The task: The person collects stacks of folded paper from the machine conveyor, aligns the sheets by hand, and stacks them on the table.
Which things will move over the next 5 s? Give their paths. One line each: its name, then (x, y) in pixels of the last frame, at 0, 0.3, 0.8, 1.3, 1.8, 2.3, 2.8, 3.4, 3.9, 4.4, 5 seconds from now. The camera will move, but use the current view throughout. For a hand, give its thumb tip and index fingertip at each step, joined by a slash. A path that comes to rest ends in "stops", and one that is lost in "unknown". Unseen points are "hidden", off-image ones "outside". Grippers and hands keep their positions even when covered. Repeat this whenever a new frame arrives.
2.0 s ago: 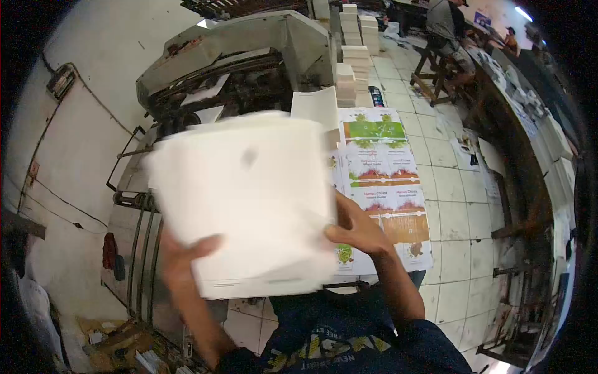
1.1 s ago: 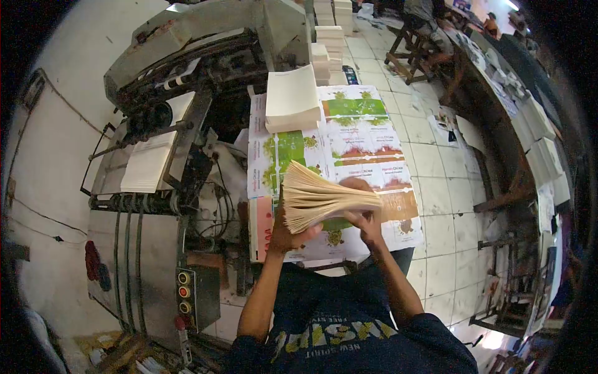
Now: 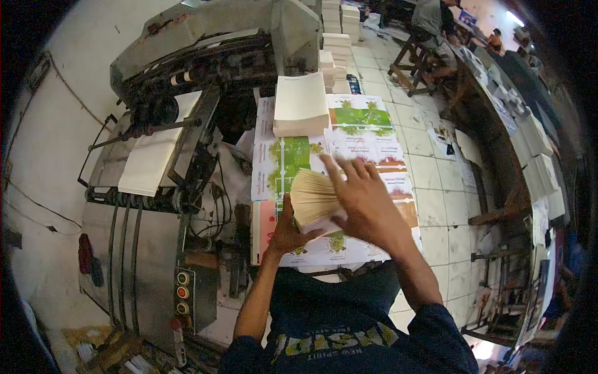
stack of folded cream paper: (318, 199) (334, 197) (336, 198) (319, 207) (316, 219) (321, 212) (321, 215) (321, 215) (318, 217) (320, 215) (320, 212)
left hand: (323, 229)/(302, 189) (304, 219)/(296, 174) (300, 221)/(305, 181) (297, 219)/(300, 190) (292, 236)/(279, 214) (294, 224)/(279, 204) (301, 237)/(274, 197) (307, 231)/(282, 204) (303, 229)/(284, 211) (309, 235)/(310, 186) (315, 230)/(311, 188)
right hand: (335, 203)/(323, 159) (365, 202)/(365, 184) (355, 218)/(370, 159) (334, 214)/(320, 186) (353, 233)/(354, 194) (352, 218)/(361, 191) (357, 225)/(360, 207) (344, 239)/(341, 192) (325, 246)/(320, 193) (329, 230)/(324, 196) (335, 226)/(330, 190)

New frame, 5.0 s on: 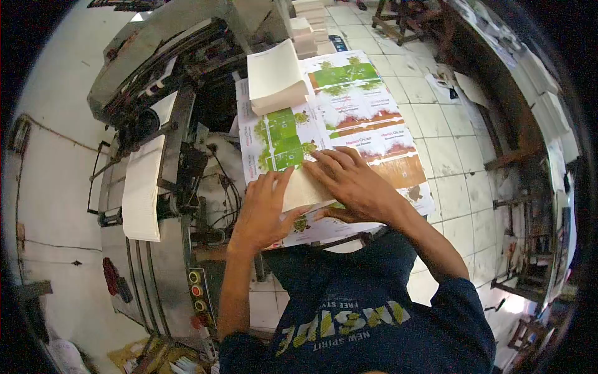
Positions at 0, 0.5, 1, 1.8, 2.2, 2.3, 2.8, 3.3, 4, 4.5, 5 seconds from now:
stack of folded cream paper: (305, 187) (298, 191) (286, 194) (298, 191) (305, 187) (306, 185) (307, 185) (303, 188) (303, 192) (300, 186) (310, 197)
left hand: (305, 207)/(290, 163) (300, 202)/(285, 171) (240, 299)/(224, 280) (295, 203)/(281, 171) (298, 194)/(296, 181) (298, 195)/(297, 183) (297, 199)/(293, 182) (266, 205)/(268, 191) (249, 210)/(251, 194) (277, 200)/(263, 191) (297, 210)/(275, 197)
right hand: (325, 199)/(310, 162) (321, 192)/(305, 169) (321, 193)/(303, 175) (324, 194)/(308, 172) (328, 195)/(313, 174) (335, 196)/(316, 175) (339, 190)/(325, 171) (353, 179)/(340, 167) (364, 174)/(348, 166) (350, 179)/(351, 153) (358, 191)/(357, 174)

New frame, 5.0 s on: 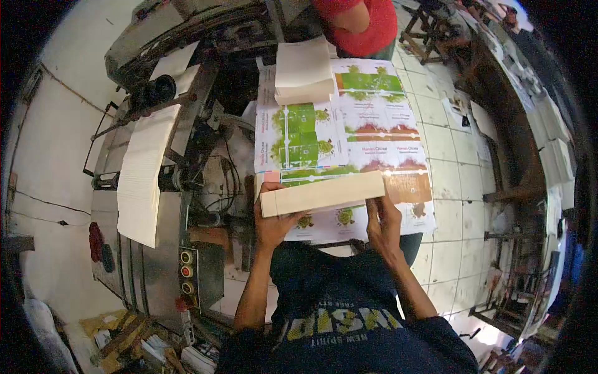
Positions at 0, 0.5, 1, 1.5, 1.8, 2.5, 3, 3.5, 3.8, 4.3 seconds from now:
stack of folded cream paper: (322, 194) (327, 209) (324, 185) (336, 198) (343, 194) (331, 184) (329, 176) (327, 167) (330, 156) (326, 131)
left hand: (307, 206)/(287, 189) (300, 188)/(290, 188) (303, 196)/(285, 175) (339, 213)/(335, 174) (337, 193)/(318, 179) (304, 196)/(298, 180) (302, 193)/(299, 182) (299, 175)/(293, 161) (292, 158)/(281, 148) outside
right hand: (370, 198)/(371, 181) (373, 193)/(374, 183) (366, 191)/(372, 172) (362, 205)/(368, 182) (376, 198)/(383, 170) (355, 200)/(364, 182) (358, 193)/(365, 178) (353, 187)/(355, 171) (349, 164)/(350, 159) (341, 137)/(343, 139)

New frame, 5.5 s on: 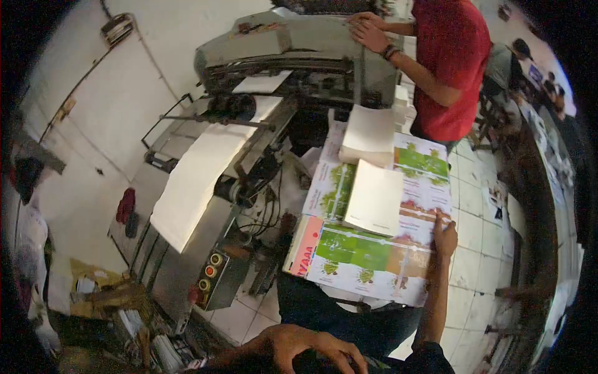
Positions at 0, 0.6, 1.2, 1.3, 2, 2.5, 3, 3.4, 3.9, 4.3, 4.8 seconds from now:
left hand: outside (299, 359)/(332, 347) (278, 345)/(285, 330) (280, 348)/(280, 335) (306, 315)/(285, 317) (306, 313)/(277, 309) (302, 313)/(293, 301) (301, 317)/(293, 308) unknown
right hand: (438, 211)/(449, 223) (440, 213)/(450, 224) (452, 206)/(439, 214) (452, 207)/(441, 217) (453, 212)/(443, 223) stops

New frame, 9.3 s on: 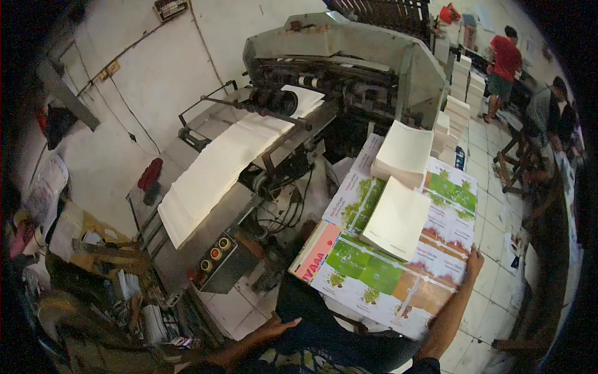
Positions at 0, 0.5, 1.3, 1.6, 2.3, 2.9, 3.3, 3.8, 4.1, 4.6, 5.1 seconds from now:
left hand: (297, 319)/(274, 309) (291, 318)/(276, 311) (300, 320)/(273, 312) (297, 319)/(274, 309) (299, 320)/(277, 310) (294, 321)/(282, 314) (298, 320)/(283, 312) (297, 322)/(277, 310) (300, 320)/(275, 310) (269, 335)/(264, 323) (249, 352)/(248, 355)

